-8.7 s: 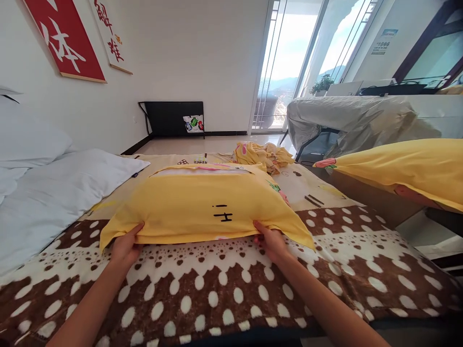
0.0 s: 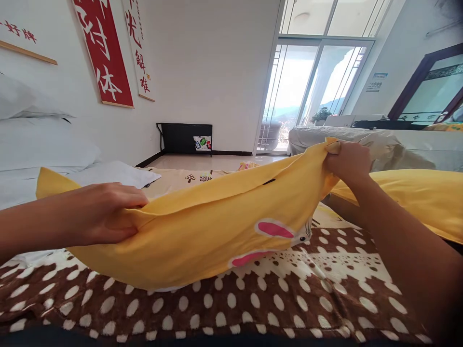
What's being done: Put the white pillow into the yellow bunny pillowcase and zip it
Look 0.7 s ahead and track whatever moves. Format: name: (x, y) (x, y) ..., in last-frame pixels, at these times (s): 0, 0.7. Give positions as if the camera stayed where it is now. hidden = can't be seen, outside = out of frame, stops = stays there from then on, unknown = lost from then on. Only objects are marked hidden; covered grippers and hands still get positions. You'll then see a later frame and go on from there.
yellow bunny pillowcase with white pillow inside: (210, 227) (202, 221)

